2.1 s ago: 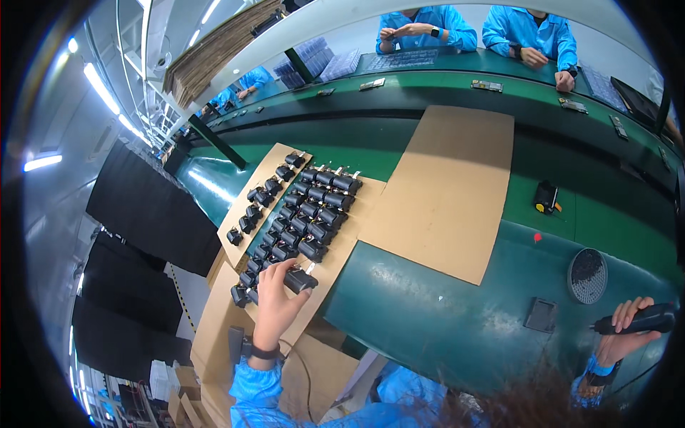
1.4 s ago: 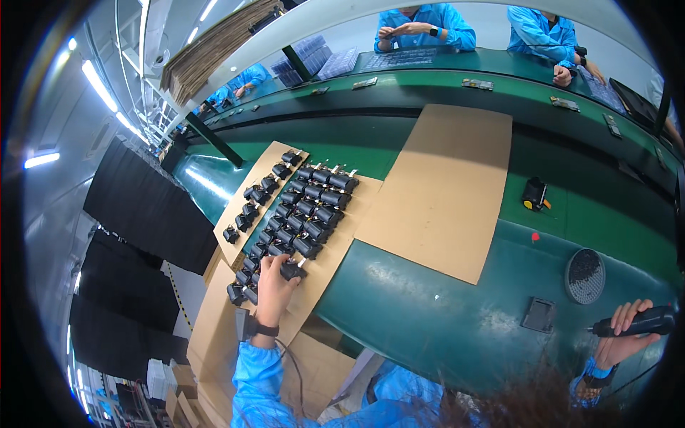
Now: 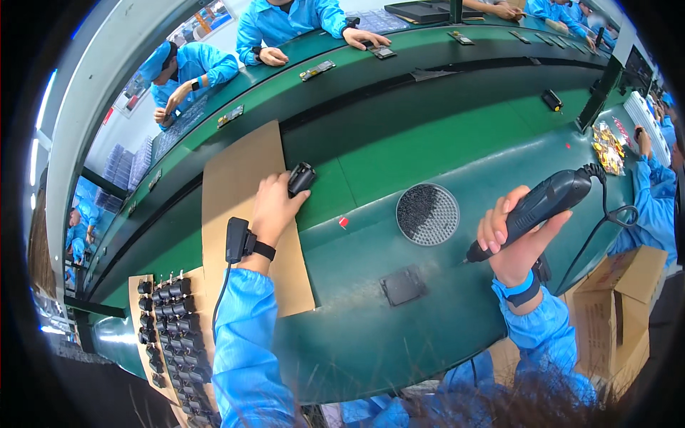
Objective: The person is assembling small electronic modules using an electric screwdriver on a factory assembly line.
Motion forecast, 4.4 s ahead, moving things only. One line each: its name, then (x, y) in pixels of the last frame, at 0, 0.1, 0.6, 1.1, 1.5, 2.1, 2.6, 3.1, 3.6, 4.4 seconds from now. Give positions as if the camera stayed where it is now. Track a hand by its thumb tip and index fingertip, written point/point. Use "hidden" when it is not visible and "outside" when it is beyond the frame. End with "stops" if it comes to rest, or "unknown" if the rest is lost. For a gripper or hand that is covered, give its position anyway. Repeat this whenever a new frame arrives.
black electric screwdriver: (535, 210) (537, 211) (536, 222) (517, 186) (506, 183) (522, 195) (472, 241) (465, 245) (459, 254) (520, 208)
black module with ribbon cable: (301, 179) (310, 180) (406, 281) (404, 283) (401, 284) (400, 285) stops
left hand: (308, 197)/(289, 174) (312, 199)/(298, 176) (398, 309)/(396, 271) stops
right hand: (576, 215)/(509, 207) (578, 218)/(511, 208) (580, 240)/(508, 215) (555, 208)/(488, 181) (540, 199)/(480, 180) (566, 214)/(495, 181) (525, 271)/(437, 241) (516, 276)/(428, 243) (490, 288)/(421, 254) (569, 232)/(500, 189)

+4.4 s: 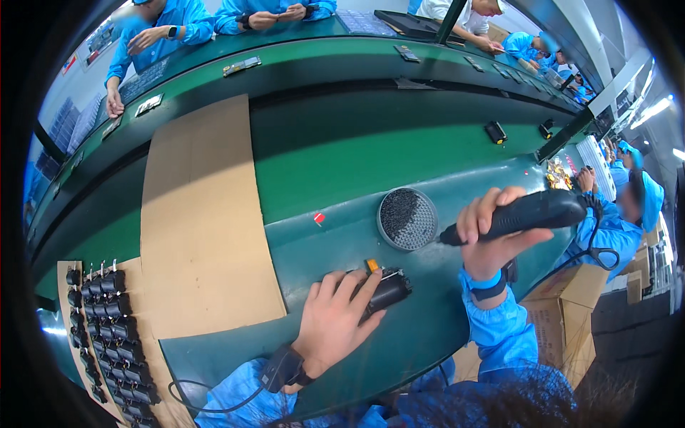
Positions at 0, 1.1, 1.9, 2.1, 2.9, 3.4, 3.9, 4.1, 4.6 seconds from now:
black electric screwdriver: (517, 217) (496, 199) (457, 266) (451, 268) (444, 269) (502, 227) (498, 233) stops
black module with ribbon cable: (386, 290) (385, 290) (374, 294) (375, 295) (372, 299) (384, 292) (388, 286) stops
left hand: (378, 314)/(377, 275) (375, 314)/(374, 274) (379, 313)/(370, 272) (380, 313)/(370, 273) (379, 314)/(370, 279) (377, 314)/(370, 272) (374, 309)/(364, 276) stops
right hand: (557, 239)/(501, 199) (523, 213)/(474, 187) (497, 299)/(417, 260) (491, 300)/(411, 261) (471, 305)/(398, 268) (543, 243)/(474, 214) (522, 253)/(465, 228) stops

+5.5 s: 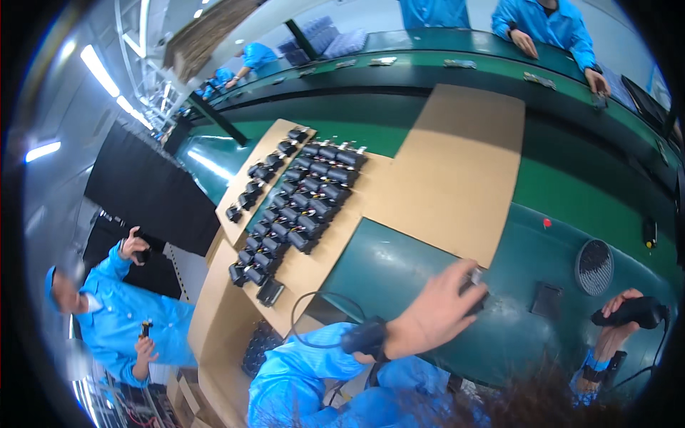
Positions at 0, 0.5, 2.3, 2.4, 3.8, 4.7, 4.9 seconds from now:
black electric screwdriver: (632, 312) hidden (626, 318) (626, 318) (622, 323) (625, 326) (630, 315)
black module with ribbon cable: (473, 291) (471, 299) (295, 264) stops
black module with ribbon cable: (146, 331) (146, 331) (146, 331) (146, 331) (509, 294) (499, 296) (496, 297)
left hand: (469, 319)/(484, 287) (462, 315)/(480, 290) (412, 293)/(417, 274) (410, 292)/(415, 273) (512, 297)/(524, 278) (500, 307)/(518, 269) (500, 309)/(516, 273)
right hand: (635, 331)/(627, 293) (634, 326)/(624, 293) (625, 337)/(619, 299) (625, 336)/(619, 299) (610, 343)/(606, 297) (618, 349)/(614, 302) (629, 335)/(626, 290)

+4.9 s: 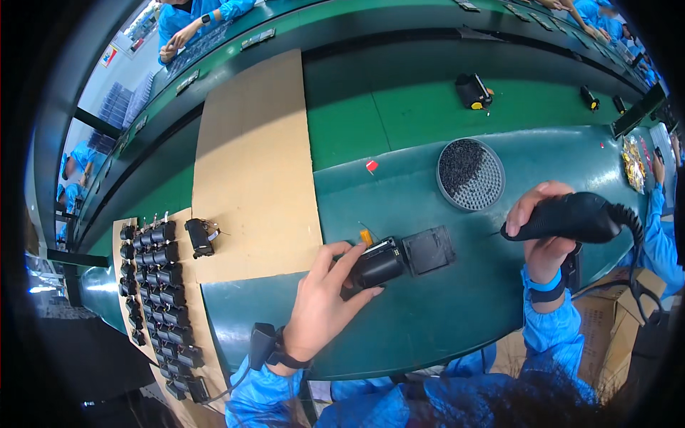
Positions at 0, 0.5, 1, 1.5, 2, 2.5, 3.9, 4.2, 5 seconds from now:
black electric screwdriver: (562, 218) (577, 209) (571, 217) (576, 223) (595, 232) (533, 220) (495, 228) (484, 219) (470, 220)
black module with ribbon cable: (377, 264) (378, 258) (376, 258) (375, 258) (440, 252) (427, 257) (422, 259) stops
right hand: (577, 253)/(536, 183) (634, 226)/(558, 182) (636, 230)/(556, 202) (640, 234)/(561, 212) (662, 253)/(573, 225) (616, 251)/(460, 213) (577, 283)/(416, 211) (579, 244)/(416, 213) (525, 284)/(404, 217)

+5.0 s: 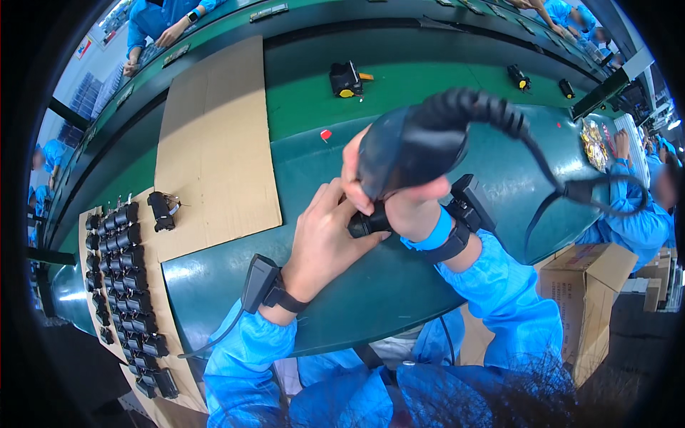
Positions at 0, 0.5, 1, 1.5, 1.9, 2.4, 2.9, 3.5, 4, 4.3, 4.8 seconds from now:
black electric screwdriver: (407, 152) (533, 144) (525, 221) (508, 240) (506, 243) (502, 246) (475, 248) (500, 161) (503, 165) (521, 176) (534, 187)
black module with ribbon cable: (371, 219) (383, 209) (384, 249) (399, 260) (399, 262) (400, 262) (370, 238) (72, 261) (92, 253) (92, 250) (92, 245)
black module with yellow wheel: (345, 79) (345, 79) (345, 79) (345, 79) (345, 79) (345, 79) (345, 79) (345, 79) (345, 79) (345, 79) (265, 84)
left hand: (377, 234)/(367, 204) (378, 234)/(372, 191) (382, 284)/(372, 220) (388, 300)/(382, 230) (387, 301)/(382, 235) (390, 302)/(381, 230) (316, 251)/(352, 179) (77, 258)/(70, 266) (90, 254)/(89, 260) (90, 211)/(87, 206) (278, 114)/(263, 100)
right hand: (463, 193)/(350, 166) (604, 192)/(513, 115) (490, 277)/(453, 179) (430, 286)/(423, 211) (430, 289)/(420, 216) (430, 291)/(424, 222) (416, 275)/(433, 211) (503, 153)/(490, 146) (517, 152)/(502, 150) (533, 169)/(511, 155) (554, 195)/(514, 174)

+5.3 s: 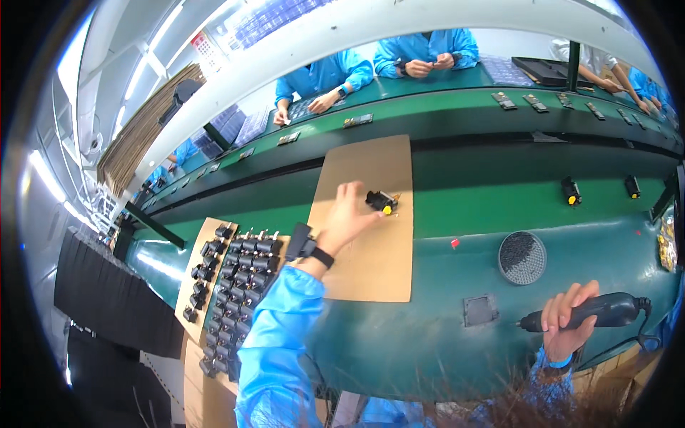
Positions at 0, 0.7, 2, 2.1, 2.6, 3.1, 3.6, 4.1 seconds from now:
black electric screwdriver: (586, 314) (586, 316) (582, 312) (581, 311) (580, 311) (576, 307) (544, 279) (518, 277)
black module with ribbon cable: (328, 258) (366, 255) (397, 262) (436, 275) (479, 302) (482, 312) (466, 317) (470, 316)
left hand: (372, 211)/(355, 188) (365, 258)/(360, 248) (401, 286)/(392, 249) (425, 296)/(424, 257) (467, 320)/(479, 286) (465, 332)/(482, 296) (461, 333)/(468, 299) (466, 329)/(469, 303)
right hand: (597, 318)/(577, 302) (599, 324)/(577, 306) (614, 335)/(582, 293) (616, 329)/(579, 292) (611, 323)/(571, 304) (611, 330)/(568, 288) (576, 302)/(483, 272) (547, 308)/(475, 271)

